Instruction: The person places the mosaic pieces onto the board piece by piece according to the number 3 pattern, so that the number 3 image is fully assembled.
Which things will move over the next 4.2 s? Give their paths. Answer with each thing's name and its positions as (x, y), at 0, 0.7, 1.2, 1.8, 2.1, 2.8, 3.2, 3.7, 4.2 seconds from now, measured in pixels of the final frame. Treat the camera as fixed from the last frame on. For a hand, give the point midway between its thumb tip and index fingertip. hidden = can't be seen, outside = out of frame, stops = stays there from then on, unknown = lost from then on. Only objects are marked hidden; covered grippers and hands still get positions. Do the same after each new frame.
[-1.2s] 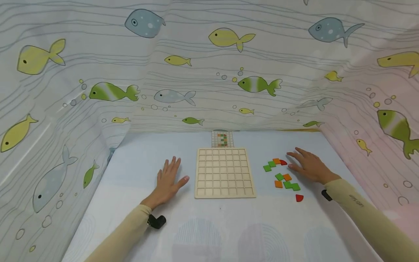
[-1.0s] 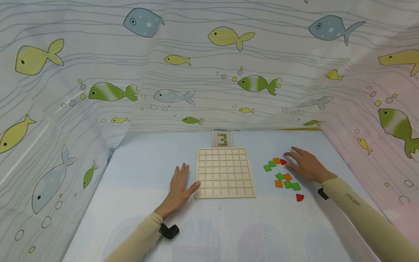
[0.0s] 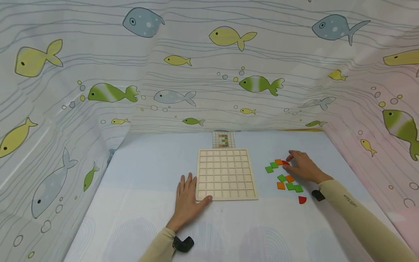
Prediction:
red quarter-circle mosaic piece: (285, 162) (285, 161) (286, 155) (279, 153) (274, 153) (259, 153) (249, 155) (240, 156) (236, 157)
right hand: (282, 164) (283, 164) (285, 159) (278, 156) (273, 156) (258, 155) (247, 156) (237, 158) (233, 159)

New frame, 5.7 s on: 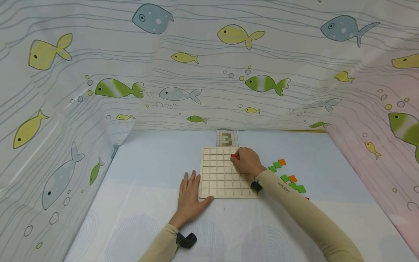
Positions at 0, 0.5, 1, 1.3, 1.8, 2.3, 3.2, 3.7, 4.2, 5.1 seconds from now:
right hand: (230, 159) (232, 159) (233, 159) (232, 159) (232, 159) (241, 157) (270, 162) (276, 166) stops

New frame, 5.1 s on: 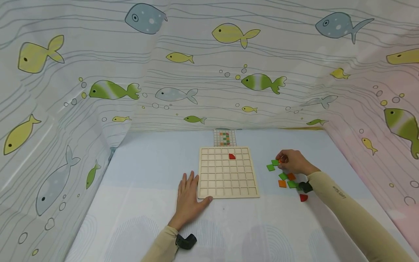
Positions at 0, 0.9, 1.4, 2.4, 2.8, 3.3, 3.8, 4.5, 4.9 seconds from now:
green square mosaic piece: (275, 162) (275, 163) (275, 162) (270, 159) (263, 158) (256, 156) (248, 155) (239, 155) (233, 155)
right hand: (275, 164) (275, 164) (275, 164) (270, 161) (263, 159) (256, 157) (247, 156) (238, 155) (232, 155)

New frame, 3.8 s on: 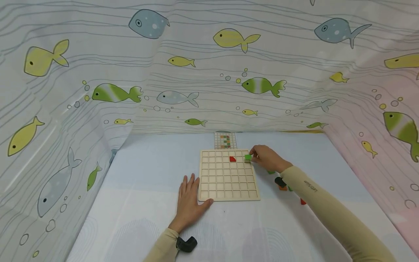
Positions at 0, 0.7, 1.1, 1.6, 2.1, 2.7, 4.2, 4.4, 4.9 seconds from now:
green square mosaic piece: (248, 157) (239, 157) (233, 157) (229, 156) (227, 157) stops
right hand: (247, 158) (239, 157) (232, 158) (228, 157) (225, 158) stops

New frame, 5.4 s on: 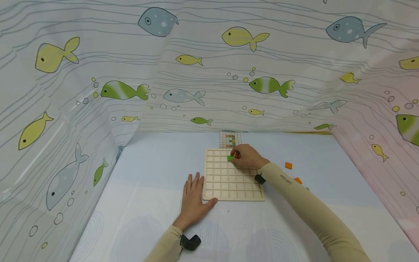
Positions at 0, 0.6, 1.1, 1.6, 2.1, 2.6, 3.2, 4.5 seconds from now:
right hand: (228, 159) (228, 160) (228, 160) (229, 160) (229, 160) (228, 159) (252, 153) (285, 167)

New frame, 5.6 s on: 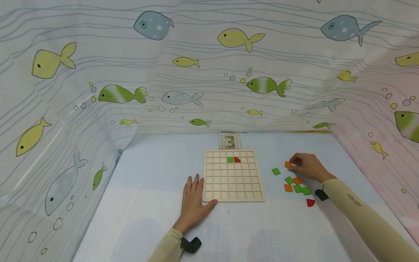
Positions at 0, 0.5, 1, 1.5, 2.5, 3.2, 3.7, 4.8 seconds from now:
orange square mosaic piece: (288, 164) (288, 164) (288, 165) (287, 164) (286, 162) (273, 156) (263, 154) (244, 155)
right hand: (287, 167) (287, 167) (287, 167) (288, 167) (287, 163) (273, 157) (264, 154) (244, 156)

